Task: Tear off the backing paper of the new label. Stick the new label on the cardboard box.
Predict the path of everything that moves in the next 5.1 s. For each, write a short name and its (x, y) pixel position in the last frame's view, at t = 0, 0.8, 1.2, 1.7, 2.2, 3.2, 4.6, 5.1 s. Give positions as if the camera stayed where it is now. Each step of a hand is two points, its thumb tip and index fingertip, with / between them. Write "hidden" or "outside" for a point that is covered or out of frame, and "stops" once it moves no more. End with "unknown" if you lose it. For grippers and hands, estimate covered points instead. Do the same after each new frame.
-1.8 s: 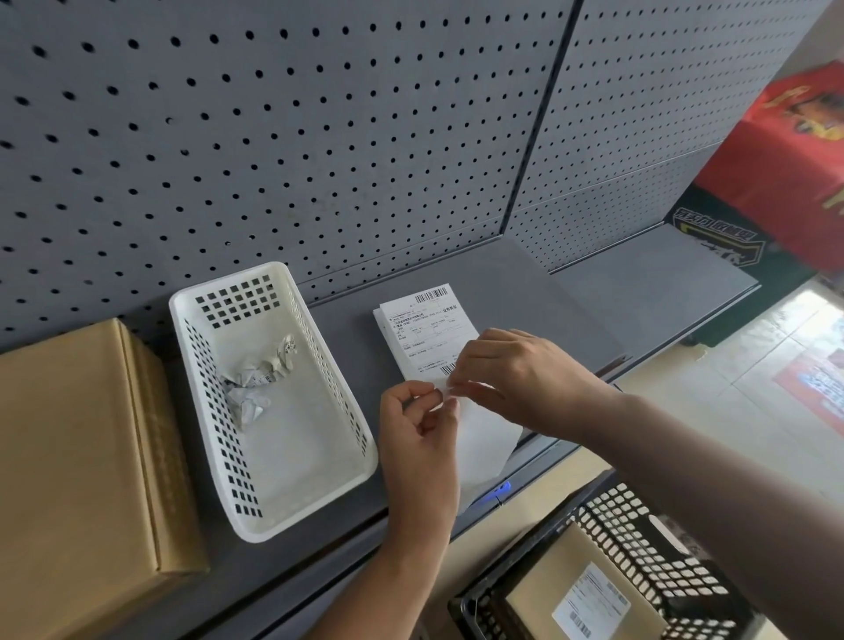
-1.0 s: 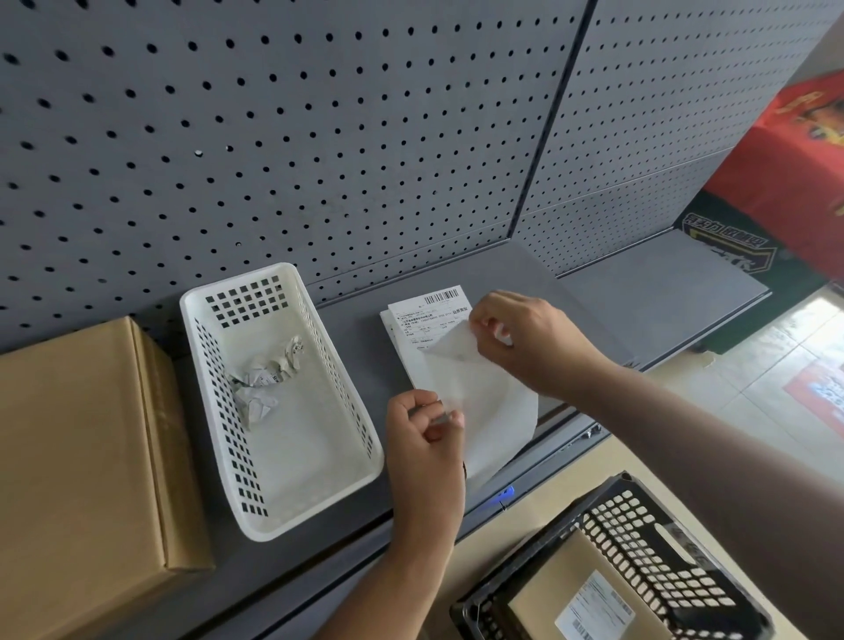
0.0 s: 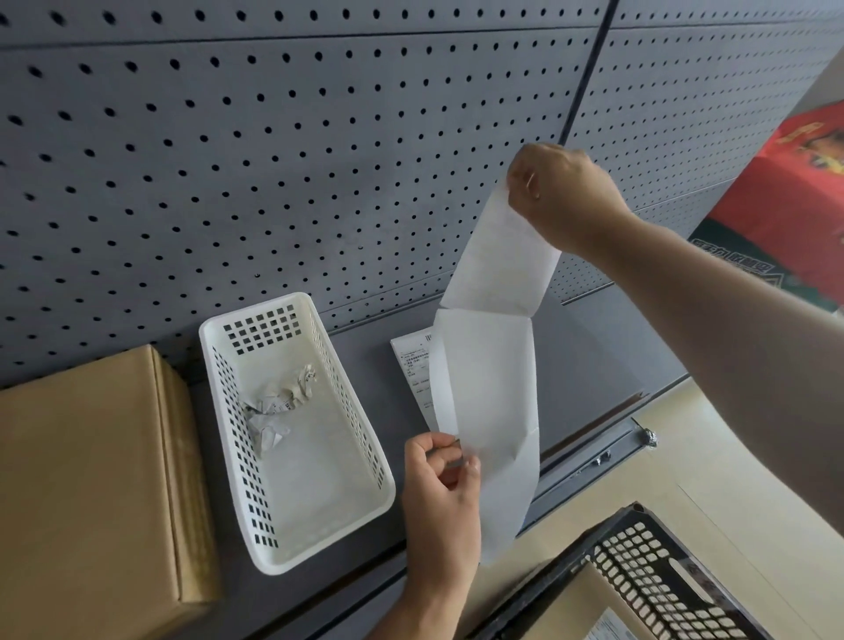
white shipping label: (504, 257) (543, 229) (328, 405) outside outside outside (38, 504) (45, 501)
white backing paper strip: (492, 416) (467, 393) stops
left hand: (470, 457)/(455, 444) (488, 450)/(465, 408) (247, 453)/(320, 417) outside outside outside outside outside
right hand: (523, 168)/(517, 179) (583, 218)/(567, 226) (334, 538)/(348, 554) outside outside (40, 447)/(45, 435) outside/(109, 338) (23, 400)/(116, 352)

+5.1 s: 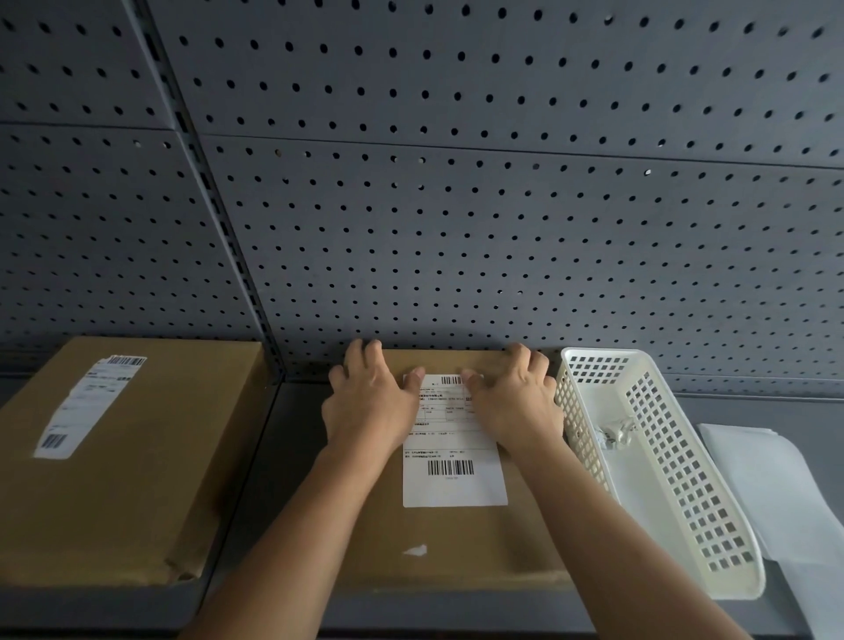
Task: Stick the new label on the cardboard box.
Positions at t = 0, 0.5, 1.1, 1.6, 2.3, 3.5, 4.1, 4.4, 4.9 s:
left hand: (417, 363)/(373, 338) (406, 363)/(373, 337) (427, 387)/(372, 336) (417, 389)/(365, 350) (400, 404)/(363, 358) (440, 439)/(354, 380) (402, 430)/(358, 382) (448, 470)/(359, 388) (436, 462)/(357, 388)
right hand: (468, 364)/(512, 350) (489, 366)/(516, 348) (462, 387)/(518, 347) (466, 401)/(528, 359) (494, 410)/(522, 371) (451, 449)/(534, 381) (494, 436)/(537, 388) (462, 457)/(528, 384) (470, 482)/(527, 383)

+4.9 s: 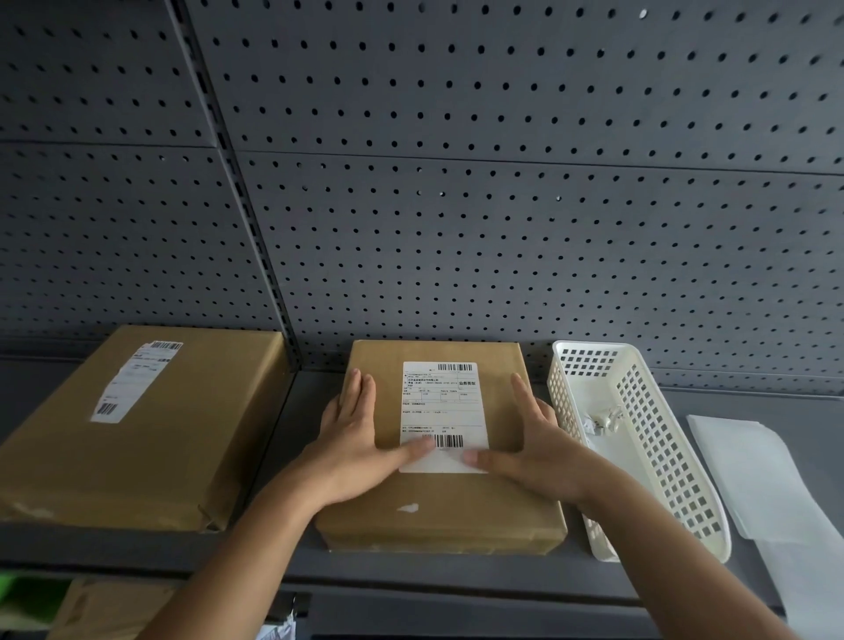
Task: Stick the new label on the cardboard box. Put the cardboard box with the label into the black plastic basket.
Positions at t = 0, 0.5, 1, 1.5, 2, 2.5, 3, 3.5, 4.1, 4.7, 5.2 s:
white shipping label: (444, 414) (444, 412) (443, 411) (432, 407) (444, 413) (444, 413) (444, 413) (444, 413) (445, 418) (556, 381) outside
brown cardboard box: (442, 439) (442, 439) (442, 439) (442, 439) (442, 439) (442, 439) (442, 439) (440, 439) (441, 442) (540, 408) outside
left hand: (430, 432)/(364, 371) (436, 427)/(368, 371) (390, 410)/(366, 366) (382, 405)/(365, 363) (381, 403)/(365, 362) (425, 412)/(369, 366) (422, 436)/(366, 368) (408, 456)/(366, 368) (379, 432)/(359, 405) (439, 353)/(416, 296) outside
right hand: (460, 449)/(516, 369) (431, 436)/(508, 355) (458, 391)/(479, 346) (412, 432)/(412, 381) (440, 533)/(426, 461) (492, 408)/(523, 362) (468, 456)/(536, 375) (482, 467)/(535, 380) (505, 425)/(525, 397) (664, 441)/(677, 381) unknown

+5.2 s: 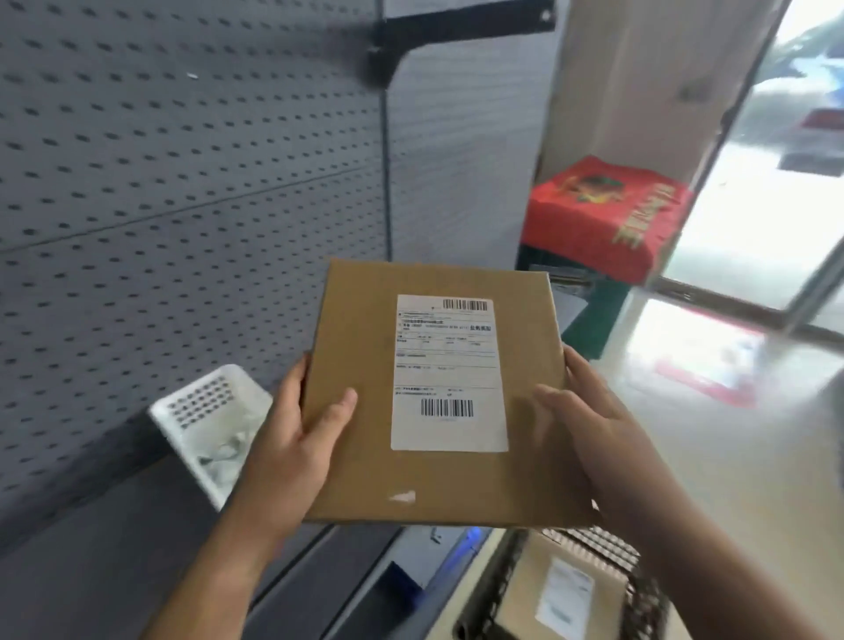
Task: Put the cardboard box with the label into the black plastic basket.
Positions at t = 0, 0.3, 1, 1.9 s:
white shipping label: (448, 372) (615, 426) (621, 539) (577, 588)
brown cardboard box: (446, 393) (610, 442) (615, 549) (574, 594)
left hand: (358, 389)/(350, 350) (526, 420)/(513, 392) (567, 514)/(542, 494) (539, 564)/(520, 551)
right hand: (554, 387)/(555, 338) (715, 464)/(713, 420) (684, 576)/(687, 553) (624, 605)/(633, 600)

